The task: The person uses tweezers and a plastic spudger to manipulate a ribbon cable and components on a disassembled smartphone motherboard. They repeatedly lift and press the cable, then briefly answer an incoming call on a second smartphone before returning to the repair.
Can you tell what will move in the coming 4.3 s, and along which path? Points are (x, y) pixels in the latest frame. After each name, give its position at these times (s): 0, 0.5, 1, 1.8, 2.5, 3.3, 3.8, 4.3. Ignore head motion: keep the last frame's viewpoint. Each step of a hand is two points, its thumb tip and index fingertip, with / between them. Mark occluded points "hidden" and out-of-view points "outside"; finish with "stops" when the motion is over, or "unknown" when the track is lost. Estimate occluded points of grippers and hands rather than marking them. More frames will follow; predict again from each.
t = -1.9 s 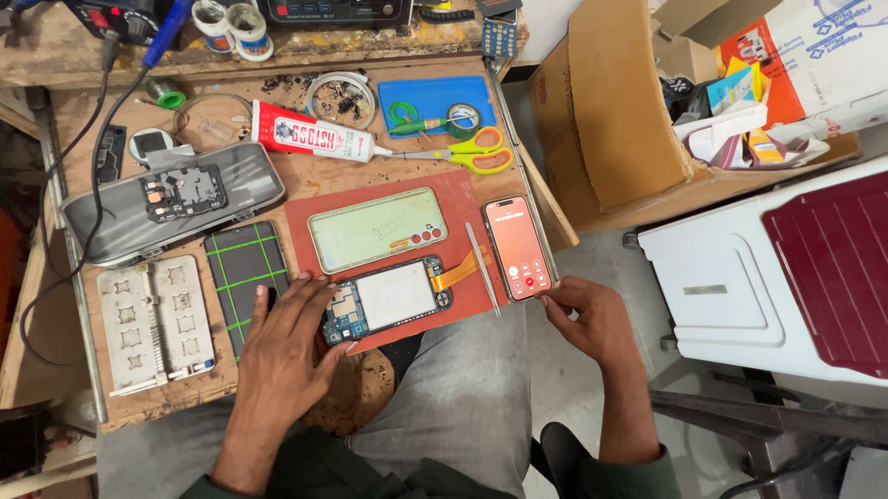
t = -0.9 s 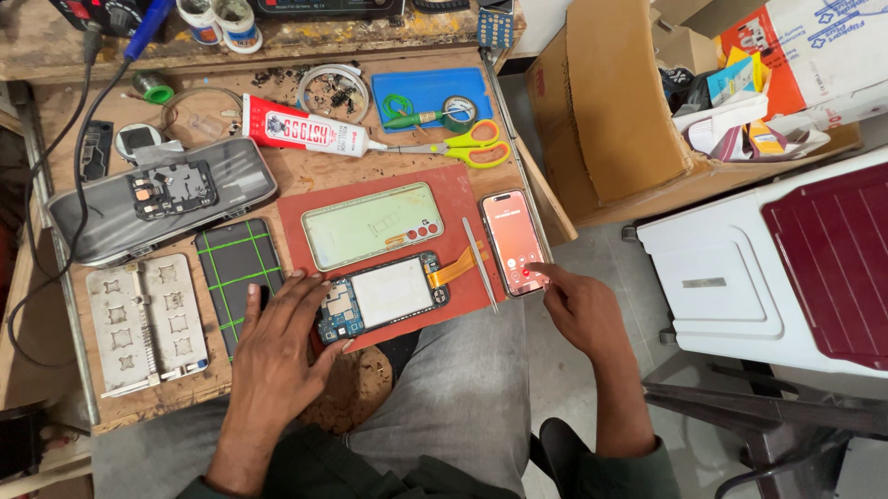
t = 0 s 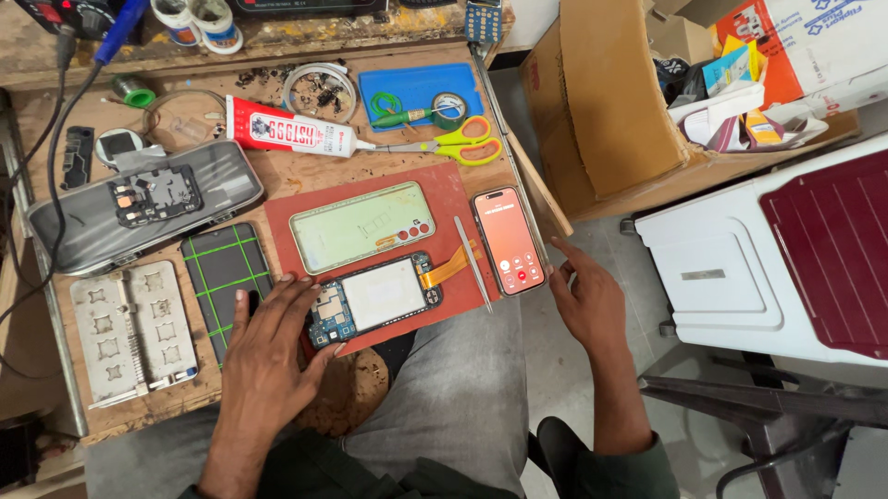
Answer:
left hand: (333, 350)/(312, 289) (332, 349)/(311, 288) (334, 351)/(311, 288) (332, 352)/(309, 289) (333, 352)/(310, 288) (334, 354)/(309, 289) (339, 351)/(317, 285) (384, 338)/(359, 272)
right hand: (550, 270)/(556, 238) (555, 271)/(554, 240) (561, 268)/(553, 240) (496, 294)/(538, 245) (488, 237)/(503, 196) (540, 281)/(546, 243) (540, 281)/(551, 246) (451, 318)/(443, 303)

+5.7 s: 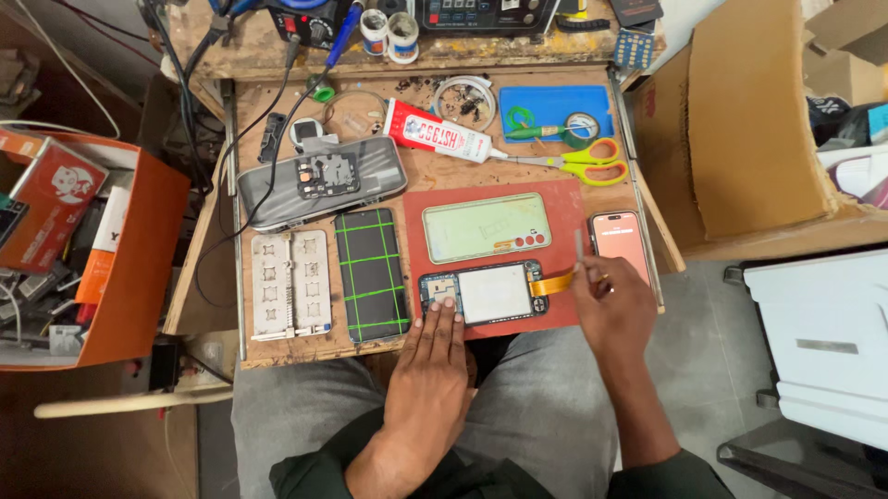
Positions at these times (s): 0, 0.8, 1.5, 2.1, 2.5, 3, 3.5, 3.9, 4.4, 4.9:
metal tweezers: (580, 258) (616, 277) (507, 283) (503, 284) (505, 285) (503, 286) (502, 286) (502, 286) (503, 285) (531, 280)
orange and black ribbon cable: (555, 284) (498, 281) (470, 290) (468, 290) (469, 291) (467, 291) (468, 292) (467, 292) (467, 291) (485, 292)
right hand: (578, 269)/(584, 263) (637, 277)/(623, 265) (485, 279)/(489, 275) (482, 281)/(485, 274) (482, 283)/(486, 275) (479, 284)/(483, 276) (479, 284)/(483, 274) (478, 284)/(482, 276) (479, 282)/(482, 275) (519, 278)/(524, 274)

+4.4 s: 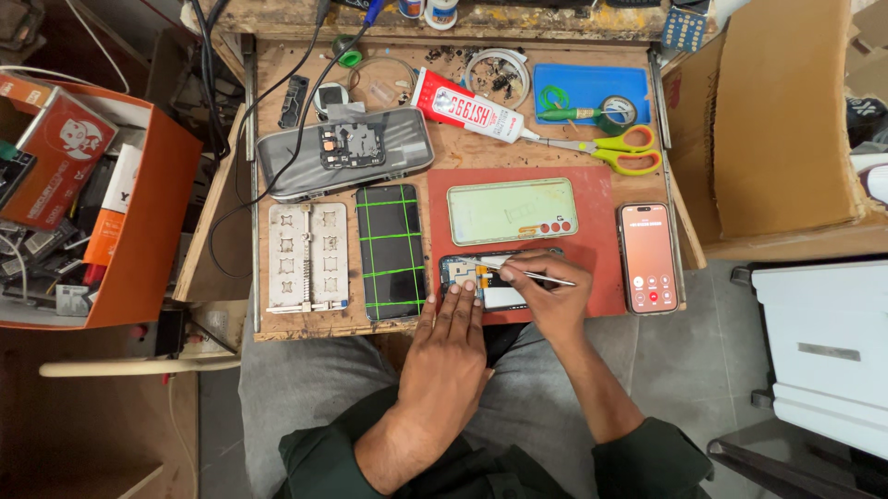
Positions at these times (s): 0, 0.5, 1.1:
metal tweezers: (530, 274) (562, 271) (617, 261)
orange and black ribbon cable: (494, 279) (512, 281) (512, 281)
right hand: (506, 270)/(510, 263) (550, 269)/(555, 265) (605, 257)/(614, 249)

